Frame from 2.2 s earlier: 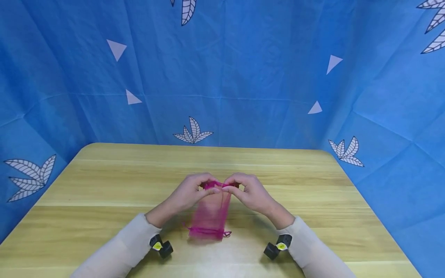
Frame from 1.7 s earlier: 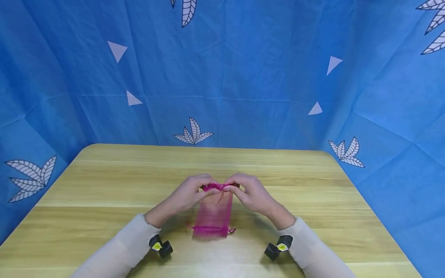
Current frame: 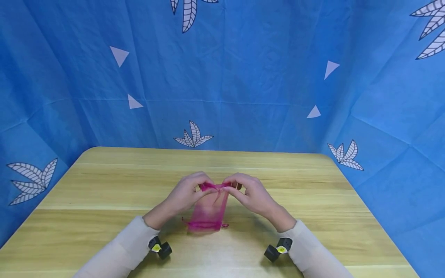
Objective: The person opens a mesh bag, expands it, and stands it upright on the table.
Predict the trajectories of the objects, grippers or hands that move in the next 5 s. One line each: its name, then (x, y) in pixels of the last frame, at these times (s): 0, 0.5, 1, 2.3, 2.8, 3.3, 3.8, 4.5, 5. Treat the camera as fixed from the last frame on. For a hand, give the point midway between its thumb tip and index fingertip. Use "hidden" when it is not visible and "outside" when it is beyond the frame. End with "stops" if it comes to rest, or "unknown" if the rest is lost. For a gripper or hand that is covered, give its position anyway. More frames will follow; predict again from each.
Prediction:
pink mesh drawstring bag: (210, 208) (209, 204) (209, 204) (214, 211) (221, 209) (220, 206) (222, 206) (220, 204) (220, 202)

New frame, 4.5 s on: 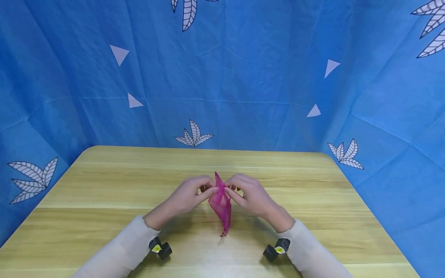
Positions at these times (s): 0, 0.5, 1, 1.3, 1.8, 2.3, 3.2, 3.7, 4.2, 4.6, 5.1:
pink mesh drawstring bag: (220, 203) (220, 201) (220, 201) (221, 201) (219, 194) (219, 191) (222, 204) (224, 206) (222, 205) (221, 207) (219, 207)
left hand: (219, 191) (215, 187) (218, 187) (216, 188) (214, 183) (216, 183) (221, 191) (221, 194) (222, 189) (222, 189) (218, 190)

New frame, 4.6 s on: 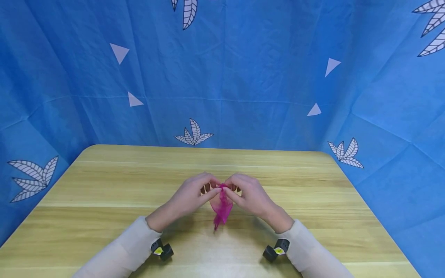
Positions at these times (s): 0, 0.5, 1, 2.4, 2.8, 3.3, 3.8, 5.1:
pink mesh drawstring bag: (222, 205) (219, 205) (218, 203) (219, 198) (217, 197) (219, 195) stops

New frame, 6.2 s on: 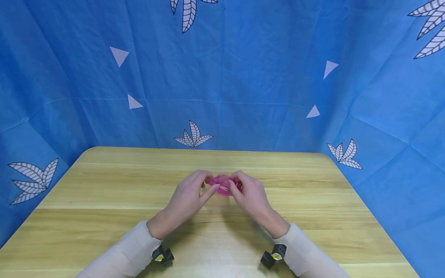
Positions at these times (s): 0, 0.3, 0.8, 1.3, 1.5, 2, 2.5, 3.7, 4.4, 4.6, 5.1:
pink mesh drawstring bag: (222, 185) (222, 186) (220, 187) (221, 188) (222, 191) (220, 196) (220, 190) (222, 202) (218, 193) stops
left hand: (218, 182) (218, 185) (216, 185) (214, 184) (218, 186) (219, 189) (216, 184) (223, 194) (216, 189) (214, 187) (212, 189)
right hand: (231, 181) (228, 183) (227, 184) (228, 183) (224, 187) (225, 191) (226, 193) (225, 197) (222, 195) (226, 191) (231, 190)

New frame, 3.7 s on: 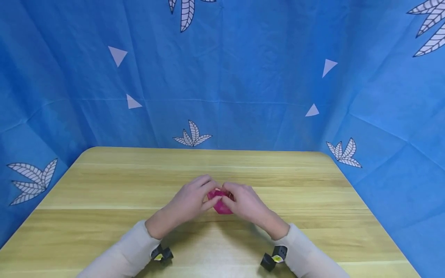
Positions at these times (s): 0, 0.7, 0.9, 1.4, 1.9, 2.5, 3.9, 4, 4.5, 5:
pink mesh drawstring bag: (221, 202) (218, 193) (217, 194) (218, 192) (217, 185) (216, 186) (217, 192) (218, 192) (220, 191) (221, 195)
left hand: (223, 194) (215, 189) (214, 187) (211, 189) (212, 188) (211, 190) (214, 185) (216, 186) (215, 189) (217, 193)
right hand: (225, 197) (222, 194) (225, 190) (230, 189) (230, 188) (225, 190) (224, 189) (224, 189) (223, 186) (226, 188)

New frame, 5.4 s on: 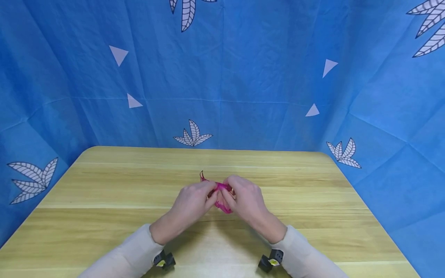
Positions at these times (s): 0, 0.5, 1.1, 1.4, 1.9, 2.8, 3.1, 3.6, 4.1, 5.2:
pink mesh drawstring bag: (222, 195) (222, 195) (222, 196) (217, 192) (219, 190) (217, 189) (217, 194) (221, 188) (222, 181) (222, 187)
left hand: (219, 192) (219, 194) (219, 194) (215, 191) (216, 190) (215, 188) (218, 191) (215, 193) (210, 182) (217, 185)

